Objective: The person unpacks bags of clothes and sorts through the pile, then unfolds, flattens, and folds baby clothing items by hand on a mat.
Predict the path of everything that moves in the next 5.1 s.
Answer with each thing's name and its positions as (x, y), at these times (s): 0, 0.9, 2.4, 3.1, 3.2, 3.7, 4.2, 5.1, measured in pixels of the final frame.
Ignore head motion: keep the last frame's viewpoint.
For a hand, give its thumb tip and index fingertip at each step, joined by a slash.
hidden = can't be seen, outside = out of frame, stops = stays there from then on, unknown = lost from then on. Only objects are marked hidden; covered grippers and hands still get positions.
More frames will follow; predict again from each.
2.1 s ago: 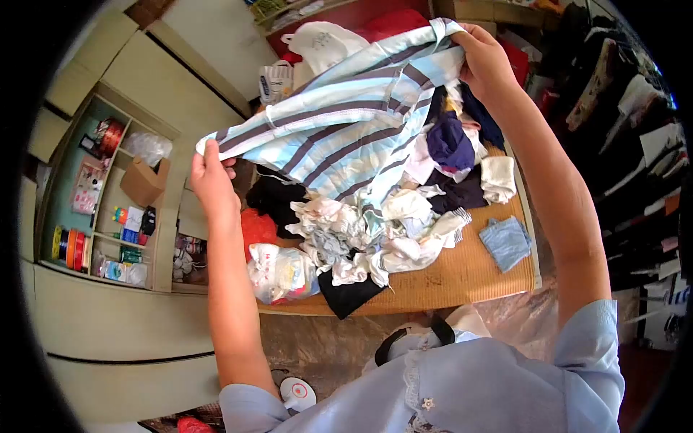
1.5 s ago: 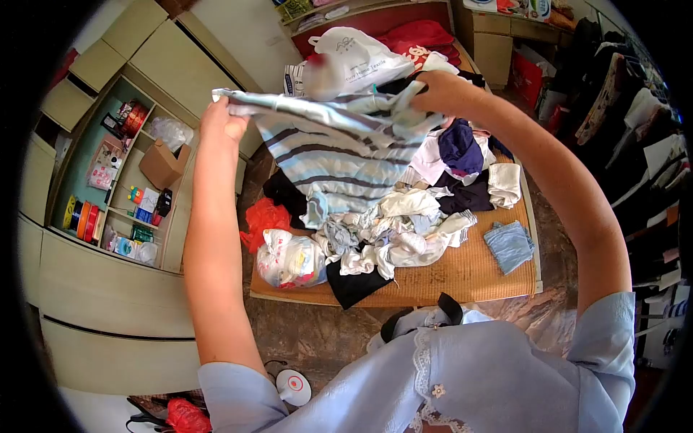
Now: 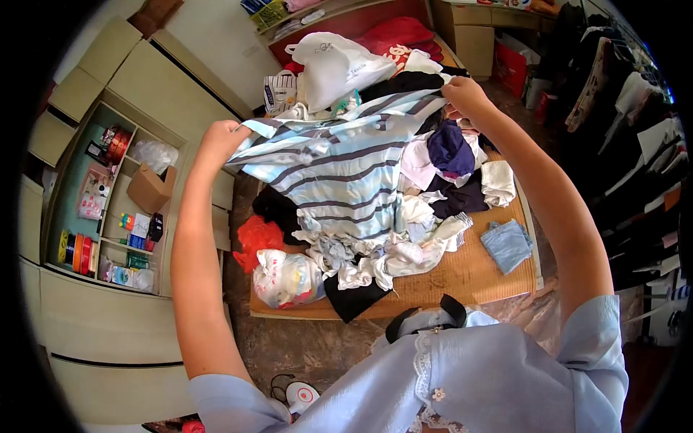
blue striped baby romper: (346, 168) (334, 145) (400, 234) (396, 238) (395, 235) (411, 197) (417, 218) (467, 232)
left hand: (248, 130)/(239, 141) (246, 116)/(241, 124) (361, 218)/(350, 213) (361, 261)/(358, 256) (356, 255)/(355, 250) (379, 233)/(372, 222) (418, 254)/(402, 235) (396, 222)/(397, 213)
right hand: (441, 89)/(440, 94) (416, 62)/(413, 64) (412, 194)/(408, 188) (436, 220)/(436, 209) (437, 222)/(438, 214) (435, 189)/(435, 184) (450, 224)/(447, 217) (512, 201)/(504, 203)

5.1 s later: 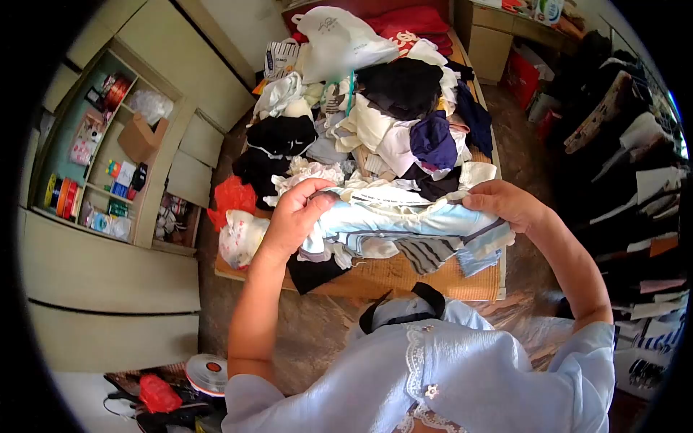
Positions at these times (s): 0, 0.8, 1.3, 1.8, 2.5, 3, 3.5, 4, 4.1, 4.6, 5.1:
blue striped baby romper: (406, 222) (348, 180) (368, 201) (351, 179) (375, 167) (354, 166) (307, 177) (316, 177) (314, 176) (364, 224) (368, 203)
left hand: (331, 198)/(336, 190) (322, 142)/(327, 139) (355, 154)/(346, 144) (328, 135)/(336, 121) (356, 135)/(332, 70) (334, 145)/(334, 125) (257, 148)/(259, 122) (240, 129)/(249, 116) (239, 127)/(246, 111) (262, 210)/(277, 210) (329, 149)/(333, 131)
right hand: (465, 199)/(459, 201) (339, 135)/(354, 128) (336, 139)/(353, 133) (347, 138)/(335, 114) (358, 111)/(312, 100) (390, 199)/(386, 179) (362, 216)/(362, 195) (374, 251)/(373, 238) (381, 249)/(379, 236) (439, 269)/(429, 260) (432, 273)/(428, 273)

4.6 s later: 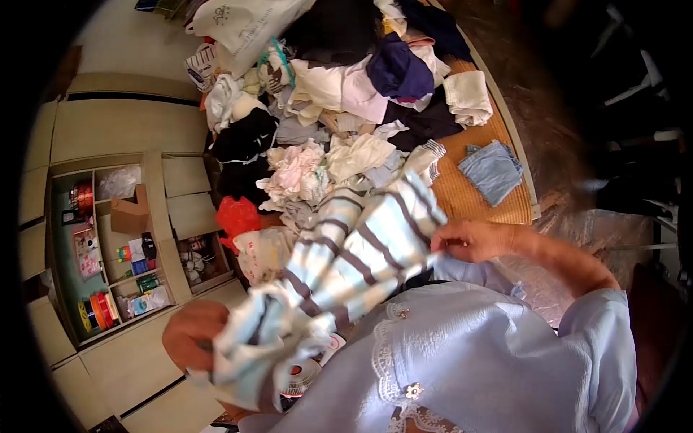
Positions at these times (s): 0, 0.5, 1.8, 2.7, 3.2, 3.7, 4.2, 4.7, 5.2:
blue striped baby romper: (330, 276) (334, 224) (437, 208) (440, 212) (441, 202) (436, 205) (424, 212) (424, 217) (432, 214)
left hand: (213, 361)/(226, 344) (247, 210)/(241, 181) (425, 236)/(426, 231) (431, 184)/(428, 182) (423, 188)/(419, 188) (465, 209)/(465, 206) (435, 272)/(422, 267) (421, 250)/(416, 248) (442, 252)/(430, 244)
right hand: (451, 254)/(435, 248) (447, 249)/(443, 246) (477, 215)/(481, 217) (474, 206)/(473, 206) (470, 206)/(470, 208) (471, 201)/(468, 202) (450, 199)/(449, 200) (456, 191)/(456, 193) (456, 188)/(456, 191)

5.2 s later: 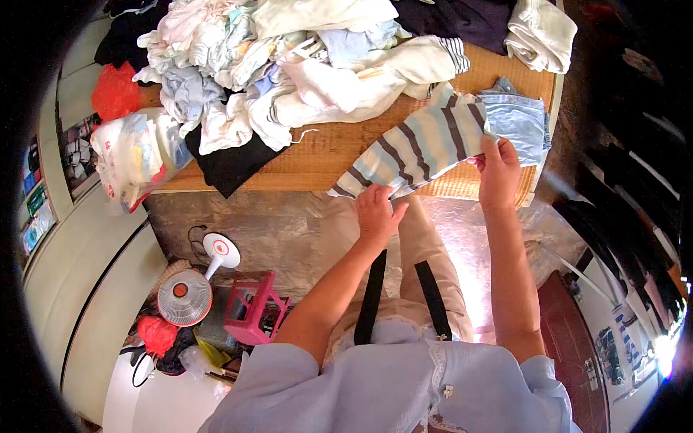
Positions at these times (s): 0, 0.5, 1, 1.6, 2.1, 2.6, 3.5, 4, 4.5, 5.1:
blue striped baby romper: (417, 149) (383, 145) (472, 143) (458, 146) (441, 148) (433, 148) (423, 156) (424, 156) (426, 154) (440, 146)
left hand: (403, 206)/(390, 190) (356, 199)/(349, 189) (409, 190)/(414, 175) (376, 144)/(353, 136) (349, 177)/(338, 170) (346, 182)/(340, 174) (397, 192)/(388, 171) (359, 184)/(349, 173) (370, 165)/(362, 164) (438, 181)/(429, 177)
right hand: (487, 138)/(484, 141) (423, 186)/(433, 175) (559, 174)/(558, 168) (526, 160)/(535, 158) (522, 158)/(527, 152) (523, 155)/(524, 149) (425, 164)/(406, 164) (386, 166)/(394, 166) (395, 174)/(403, 157) (456, 160)/(426, 153)

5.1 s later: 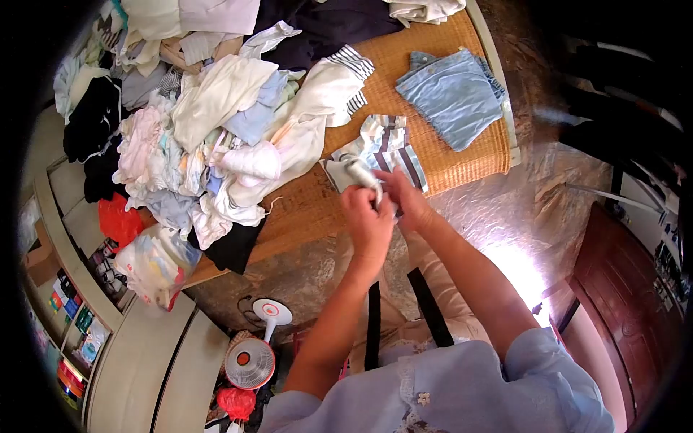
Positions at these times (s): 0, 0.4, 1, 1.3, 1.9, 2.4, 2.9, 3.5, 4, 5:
blue striped baby romper: (377, 160) (376, 164) (383, 165) (409, 181) (465, 112) (470, 107) stops
cream pants with striped cuffs: (298, 130) (298, 130) (298, 130) (298, 130) (308, 109) (356, 190) (265, 215) (161, 290) (168, 219) (174, 234)
white baby shirt with blue sleeves: (225, 97) (225, 97) (225, 97) (225, 97) (225, 97) (225, 97) (225, 97) (215, 92) (146, 68) hidden
left hand: (386, 197)/(374, 198) (384, 200)/(367, 187) (371, 181)/(361, 173) (406, 193)/(399, 164) (336, 130)/(311, 106) (330, 236)/(331, 229) (250, 288)/(233, 286) (152, 332)/(150, 334) (181, 248)/(165, 240) (58, 323)/(54, 298)
right hand: (398, 166)/(371, 172) (399, 174)/(408, 164) (405, 168)/(415, 158) (431, 165)/(417, 159) (485, 99)/(489, 85) (424, 187)/(430, 151) (368, 191)/(367, 180) (212, 111)/(196, 100) unknown

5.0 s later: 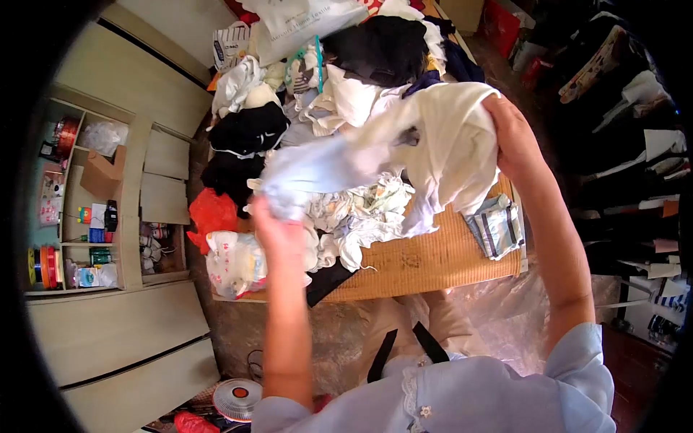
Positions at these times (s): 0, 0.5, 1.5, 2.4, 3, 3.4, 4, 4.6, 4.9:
white baby shirt with blue sleeves: (417, 146) (274, 149) (291, 312) (339, 190) (403, 402) (419, 399) (394, 415) (410, 379) (402, 345)
left hand: (260, 195)/(270, 185) (37, 253)/(37, 239) unknown
right hand: (486, 93)/(466, 95) (496, 60)/(482, 42) (343, 320)/(338, 275) outside outside outside outside (478, 412)/(487, 389) (479, 356)/(470, 330)

